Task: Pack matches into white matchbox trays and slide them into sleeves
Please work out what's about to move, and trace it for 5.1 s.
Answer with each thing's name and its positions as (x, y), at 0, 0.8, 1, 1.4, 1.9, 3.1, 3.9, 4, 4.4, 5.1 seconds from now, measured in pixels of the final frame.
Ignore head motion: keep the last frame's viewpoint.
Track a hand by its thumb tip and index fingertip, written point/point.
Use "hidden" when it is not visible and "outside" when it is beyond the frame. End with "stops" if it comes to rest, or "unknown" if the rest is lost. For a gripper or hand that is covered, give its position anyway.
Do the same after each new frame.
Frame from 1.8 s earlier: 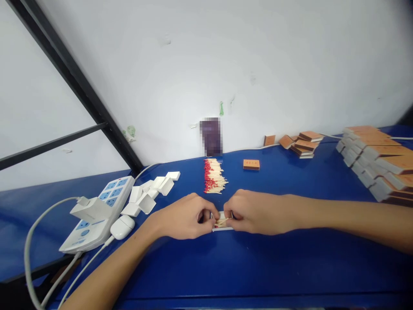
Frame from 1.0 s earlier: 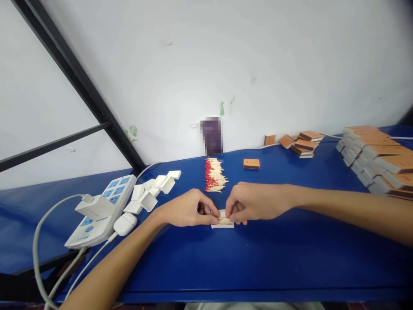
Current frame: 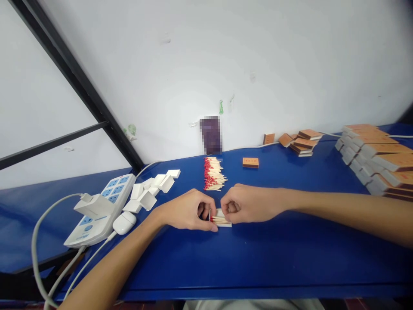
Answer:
left hand: (219, 235)/(214, 223) (221, 235)/(216, 220) (220, 222)/(216, 215) (205, 184)/(202, 192) (204, 180)/(197, 192) (205, 191)/(204, 188) (202, 191)/(205, 191) (202, 192)/(206, 191) (203, 194)/(209, 193) (203, 193)/(210, 193)
right hand: (232, 219)/(233, 223) (228, 212)/(232, 215) (227, 197)/(234, 201) (227, 189)/(232, 194) (226, 189)/(231, 191) (226, 190)/(220, 191) (226, 193)/(215, 192) (226, 193)/(215, 192) (226, 193)/(216, 193) (226, 193)/(219, 194)

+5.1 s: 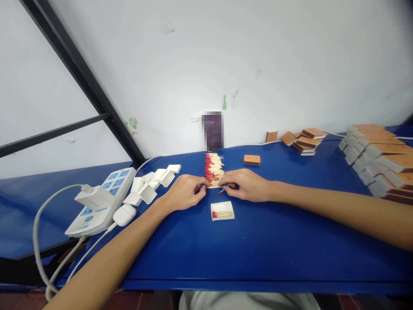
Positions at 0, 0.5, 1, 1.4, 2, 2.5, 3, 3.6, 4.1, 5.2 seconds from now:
left hand: (203, 189)/(210, 189) (203, 191)/(211, 191) (207, 194)/(209, 192) (206, 196)/(205, 198) (214, 196)/(214, 196) (208, 195)/(214, 190) (209, 194)/(214, 192) (208, 192)/(212, 193) (199, 184)/(201, 184) (204, 188)/(204, 190)

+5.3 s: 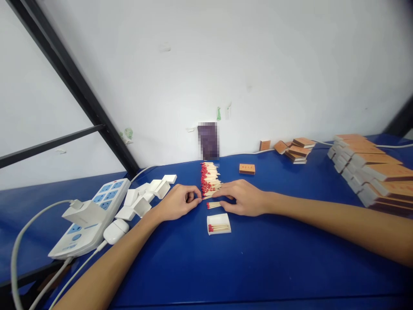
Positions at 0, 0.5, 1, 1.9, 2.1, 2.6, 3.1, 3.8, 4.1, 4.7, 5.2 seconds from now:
right hand: (223, 204)/(211, 199) (223, 204)/(211, 200) (223, 205)/(213, 202) (223, 205)/(212, 200) (223, 204)/(211, 200) (223, 204)/(212, 201) (223, 205)/(212, 202) (224, 205)/(212, 205) (224, 205)/(211, 204) (224, 205)/(212, 202) (225, 205)/(216, 206)

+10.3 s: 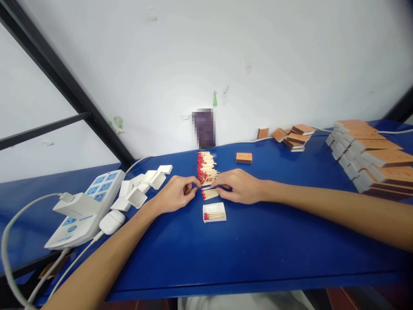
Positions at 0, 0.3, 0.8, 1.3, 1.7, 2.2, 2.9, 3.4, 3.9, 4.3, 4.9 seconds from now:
bunch of red-tipped matches: (210, 195) (210, 195) (210, 193) (209, 192) (210, 191) (210, 191) (210, 189) (211, 189) (212, 188) (217, 208) (217, 210)
left hand: (197, 190)/(200, 190) (198, 191)/(202, 190) (210, 199)/(208, 193) (208, 195)/(205, 192) (208, 193)/(202, 196) (207, 194)/(201, 194) (209, 193)/(203, 191) (207, 195)/(204, 192) (207, 194)/(203, 190) (214, 211)/(207, 215) (211, 216)/(209, 218)
right hand: (218, 191)/(211, 191) (217, 191)/(212, 192) (216, 194)/(216, 195) (215, 193)/(223, 197) (214, 193)/(220, 196) (216, 192)/(219, 192) (214, 192)/(216, 189) (215, 192)/(218, 191) (214, 192)/(218, 189) (224, 209)/(233, 211) (223, 212)/(233, 216)

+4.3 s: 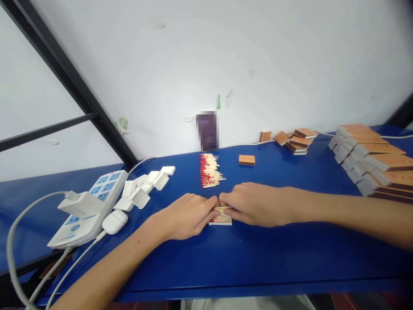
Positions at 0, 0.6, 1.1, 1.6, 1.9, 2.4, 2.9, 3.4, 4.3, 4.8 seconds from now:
left hand: (217, 212)/(210, 216) (214, 217)/(213, 219) (213, 220)/(214, 221) (212, 220)/(214, 215) (206, 219)/(215, 213) (219, 229)/(219, 211) (210, 205)/(211, 204) (197, 186)/(202, 186) (201, 191)/(202, 189) (201, 190)/(202, 189)
right hand: (227, 211)/(236, 213) (227, 213)/(237, 218) (227, 218)/(232, 220) (228, 217)/(242, 218) (231, 212)/(241, 215) (227, 213)/(236, 215) (225, 226)/(227, 214) (219, 188)/(222, 184) (228, 178)/(227, 178) (226, 179)/(226, 180)

